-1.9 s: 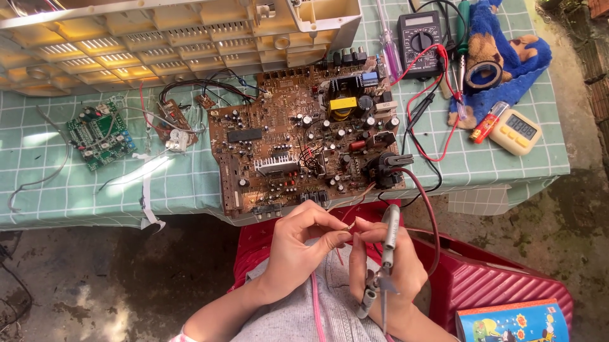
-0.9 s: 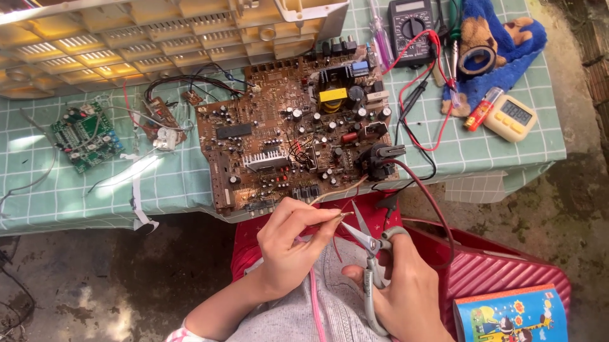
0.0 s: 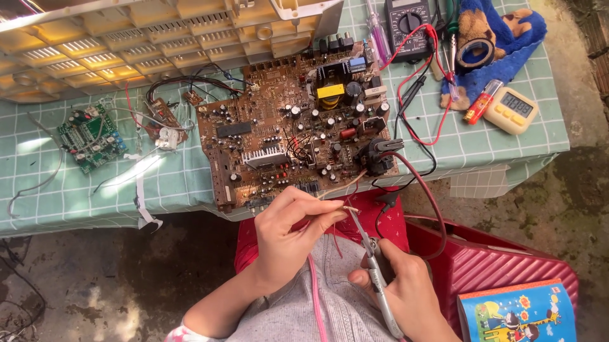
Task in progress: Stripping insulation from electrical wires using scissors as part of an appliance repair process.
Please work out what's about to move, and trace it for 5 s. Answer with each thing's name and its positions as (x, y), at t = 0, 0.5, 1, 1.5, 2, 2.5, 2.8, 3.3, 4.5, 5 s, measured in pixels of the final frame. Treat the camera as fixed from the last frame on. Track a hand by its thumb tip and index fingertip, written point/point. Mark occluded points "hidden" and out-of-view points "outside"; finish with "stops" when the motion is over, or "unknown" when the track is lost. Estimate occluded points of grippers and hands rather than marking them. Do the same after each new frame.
grey-handled scissors: (372, 255) (368, 256) (354, 257) (345, 259) (398, 237) (364, 254) (359, 257) (346, 267) (335, 283) (368, 250)
cream-coloured wire: (337, 189) (335, 187) (341, 186) (344, 203) (333, 191) (334, 193) (330, 198) (308, 183) stops
left hand: (344, 215)/(337, 202) (343, 217)/(337, 215) (356, 236)/(306, 227) (338, 234)/(297, 234) (332, 217)/(287, 222) (307, 215)/(325, 219) (314, 244)/(332, 238) (228, 296)/(229, 299) (218, 251)/(208, 204) (255, 233)/(260, 210)
right hand: (348, 269)/(378, 275) (349, 277)/(364, 281) (344, 277)/(352, 280) (328, 277)/(340, 280) (382, 239)/(371, 258) (375, 279)/(344, 267) (348, 278)/(342, 254) (339, 296)/(332, 268) (324, 316)/(330, 272) (350, 273)/(346, 247)

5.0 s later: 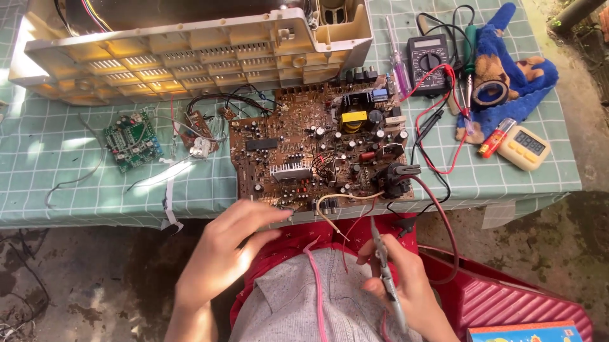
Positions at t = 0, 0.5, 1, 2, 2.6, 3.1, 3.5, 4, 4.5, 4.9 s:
grey-handled scissors: (383, 264) (387, 251) (373, 249) (320, 229) (319, 230) (318, 230) (321, 234) (341, 264) (469, 248) (452, 245)
thin red wire: (352, 226) (352, 226) (352, 226) (352, 226) (352, 226) (352, 226) (352, 226) (352, 226) (356, 219) (377, 222)
short thin red-and-black wire: (321, 161) (326, 165) (315, 176) (305, 176) (306, 177) (306, 177) (318, 160) stops
left hand: (279, 237)/(286, 215) (334, 176)/(327, 171) (309, 194)/(307, 194) (281, 200)/(276, 196) (284, 201)/(278, 196) (283, 197)/(278, 195) (200, 199)/(189, 204) (192, 203)/(182, 202) (339, 247)/(359, 252) (369, 259)/(375, 258)
right hand: (367, 283)/(361, 261) (371, 264)/(370, 248) (358, 258)/(359, 248) (319, 237)/(327, 260) (313, 239)/(328, 256) (308, 246)/(330, 252) (309, 255)/(327, 256) (326, 279)/(352, 270) (439, 259)/(433, 264) (421, 250)/(426, 261)

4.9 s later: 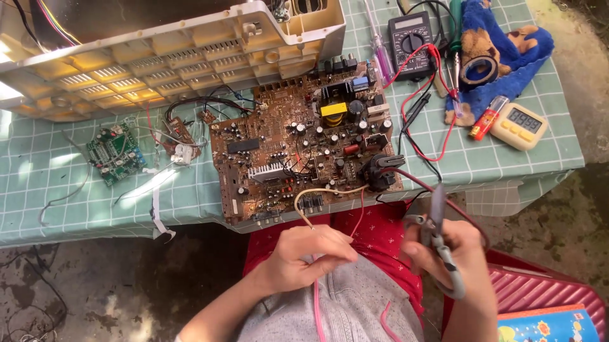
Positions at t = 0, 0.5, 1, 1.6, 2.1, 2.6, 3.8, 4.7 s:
grey-handled scissors: (435, 239) (378, 252) (370, 239) (377, 245) (381, 274) (383, 281) (374, 278) (373, 265)
thin red wire: (359, 220) (349, 208) (332, 210) (337, 213) (344, 216) (351, 221) stops
left hand: (347, 261)/(353, 260) (339, 231)/(341, 226) (341, 227)/(340, 224) (359, 248)/(353, 231) (351, 250)/(357, 244) (346, 249)/(348, 248) (356, 252)/(355, 245) (337, 238)/(348, 241)
right hand: (403, 247)/(410, 257) (379, 272)/(354, 228) (345, 261)/(390, 240) (358, 251)/(400, 252) (373, 294)/(376, 298) (389, 305)/(380, 304) (375, 304)/(358, 281) (341, 287)/(384, 258)

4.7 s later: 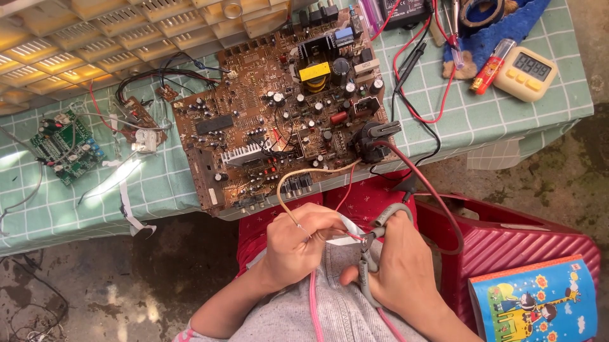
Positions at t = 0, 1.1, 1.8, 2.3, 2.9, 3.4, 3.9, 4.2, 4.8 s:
grey-handled scissors: (369, 241) (367, 258) (360, 266) (372, 255) (374, 252) (374, 243) (349, 245) (343, 259) (366, 254)
cream-coloured wire: (293, 173) (293, 173) (293, 173) (293, 173) (293, 173) (293, 173) (302, 177) (304, 204) (289, 182)
thin red wire: (344, 198) (342, 200) (336, 193) (338, 198) (331, 201) (311, 212) stops
left hand: (329, 222)/(341, 225) (336, 225)/(344, 228) (361, 257)/(327, 245) (350, 234)/(305, 245) (290, 285)/(314, 281) (194, 269)/(202, 282) (290, 251)/(295, 239) (261, 284)/(280, 293) (158, 306)/(158, 311)
right hand: (337, 268)/(381, 233) (377, 288)/(343, 259) (364, 290)/(332, 246) (380, 276)/(352, 266) (379, 281)/(351, 260) (363, 255)/(335, 247) (321, 252)/(320, 251) (312, 266)/(316, 257) (338, 260)/(331, 248)

